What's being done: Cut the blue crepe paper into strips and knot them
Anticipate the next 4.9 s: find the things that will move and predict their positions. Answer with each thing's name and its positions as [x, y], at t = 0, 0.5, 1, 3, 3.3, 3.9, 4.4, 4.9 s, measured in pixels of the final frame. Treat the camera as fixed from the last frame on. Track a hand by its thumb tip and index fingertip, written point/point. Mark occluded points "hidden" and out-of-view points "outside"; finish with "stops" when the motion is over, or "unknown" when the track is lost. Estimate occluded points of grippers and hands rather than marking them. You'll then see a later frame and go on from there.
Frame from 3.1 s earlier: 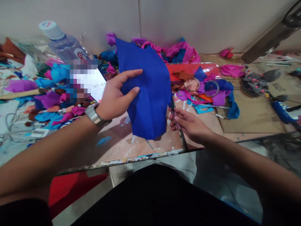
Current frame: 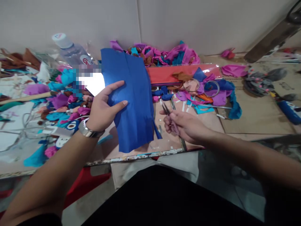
blue crepe paper sheet: [132, 99] [124, 79] [137, 92] [146, 107] [144, 104] [143, 104] [142, 101] [141, 96]
pink-handled thread snips: [170, 118] [151, 130] hidden hidden [168, 116] [164, 125] [163, 126] [159, 126]
left hand: [130, 103]/[122, 82] [135, 86]/[127, 50] [128, 97]/[119, 71] [132, 106]/[128, 92] [132, 110]/[126, 90] [150, 143]/[154, 113] [154, 140]/[158, 121] [151, 132]/[155, 112]
right hand: [170, 113]/[164, 112] [149, 127]/[145, 127] [155, 127]/[151, 124] unknown

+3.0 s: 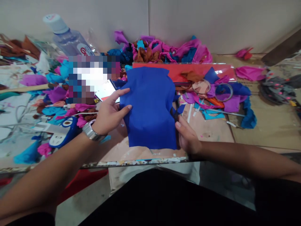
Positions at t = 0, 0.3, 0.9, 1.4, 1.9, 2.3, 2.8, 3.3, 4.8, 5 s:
blue crepe paper sheet: [150, 108] [147, 105] [146, 105] [146, 102] [145, 96] stops
pink-handled thread snips: hidden [174, 121] [169, 132] [168, 132] [163, 131] [162, 129] [166, 125] [174, 117] [164, 127] [165, 126]
left hand: [134, 107]/[131, 90] [134, 110]/[129, 88] [151, 149]/[159, 117] [156, 147]/[163, 127] [154, 138]/[160, 116] [148, 134]/[158, 115] [149, 135]/[158, 113] [150, 138]/[161, 115] [149, 133]/[162, 116] [152, 136]/[162, 118]

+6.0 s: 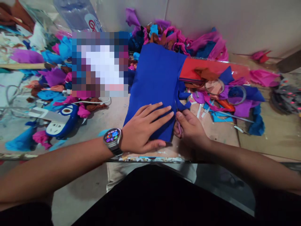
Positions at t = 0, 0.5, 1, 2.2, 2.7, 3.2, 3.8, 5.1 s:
blue crepe paper sheet: [154, 92] [158, 94] [160, 95] [163, 96] [162, 96] [162, 97] [163, 96] [166, 96]
pink-handled thread snips: [178, 121] [186, 115] [188, 111] [191, 108] [190, 108] [190, 108] [191, 108] hidden
left hand: [167, 144]/[174, 115] [179, 94]/[191, 94] [186, 90]/[187, 92] [193, 87]/[193, 89] [193, 87]/[193, 90] [192, 87]/[193, 90] [193, 83]/[196, 86] [201, 83]/[206, 81]
right hand: [175, 111]/[178, 118] [187, 104]/[186, 115] [191, 102]/[185, 114] [193, 100]/[189, 113] stops

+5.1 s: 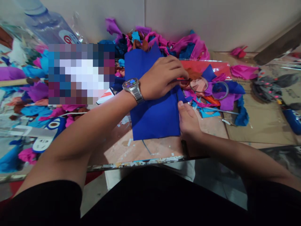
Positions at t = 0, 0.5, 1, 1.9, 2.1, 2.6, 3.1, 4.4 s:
blue crepe paper sheet: [152, 99] [153, 94] [155, 94] [156, 94] [157, 94] [159, 90] [160, 95] [147, 101]
pink-handled thread snips: hidden [180, 100] [181, 98] [183, 96] [184, 96] [185, 96] [184, 98] [172, 102]
left hand: [182, 84]/[188, 81] [174, 99]/[186, 82] [175, 97]/[186, 84] [175, 99]/[186, 82] [176, 100]/[187, 81] [182, 141]/[183, 124] [160, 131]/[163, 132] [157, 146]/[159, 142]

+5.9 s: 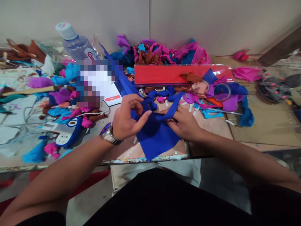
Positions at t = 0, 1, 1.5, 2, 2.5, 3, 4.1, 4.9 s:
blue crepe paper sheet: [145, 121] [141, 112] [140, 112] [143, 120] [145, 120] [148, 120] [150, 120] [157, 121]
pink-handled thread snips: hidden [172, 118] [176, 115] [170, 121] [168, 110] [177, 116] [176, 118] [174, 108]
left hand: [150, 114]/[144, 103] [138, 100]/[139, 96] [139, 103]/[141, 98] [144, 110]/[146, 104] [149, 112]/[151, 107] [152, 114]/[152, 108] [148, 104]/[149, 100] [158, 112]/[151, 110]
right hand: [168, 119]/[158, 113] [174, 118]/[164, 113] [182, 117]/[174, 125] [174, 121]/[165, 122] [170, 113]/[162, 111] [166, 126]/[166, 113] [165, 118]/[165, 117] [161, 114]/[164, 112]

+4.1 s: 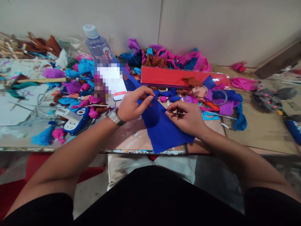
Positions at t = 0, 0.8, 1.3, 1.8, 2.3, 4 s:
blue crepe paper sheet: [153, 114] [159, 115] [158, 116] [159, 115] [158, 115] hidden
pink-handled thread snips: [177, 114] [175, 105] [174, 106] [180, 107] [178, 125] [196, 92]
left hand: [153, 99]/[154, 96] [161, 106]/[155, 105] [163, 111]/[156, 114] stops
right hand: [167, 113]/[167, 112] [163, 109]/[166, 108] [171, 104]/[166, 107] [181, 104]/[172, 110] [182, 125]/[170, 129] [191, 97]/[191, 95]

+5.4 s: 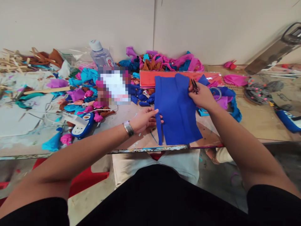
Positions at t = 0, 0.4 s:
right hand: [189, 94]/[189, 91] [192, 81]/[181, 89]

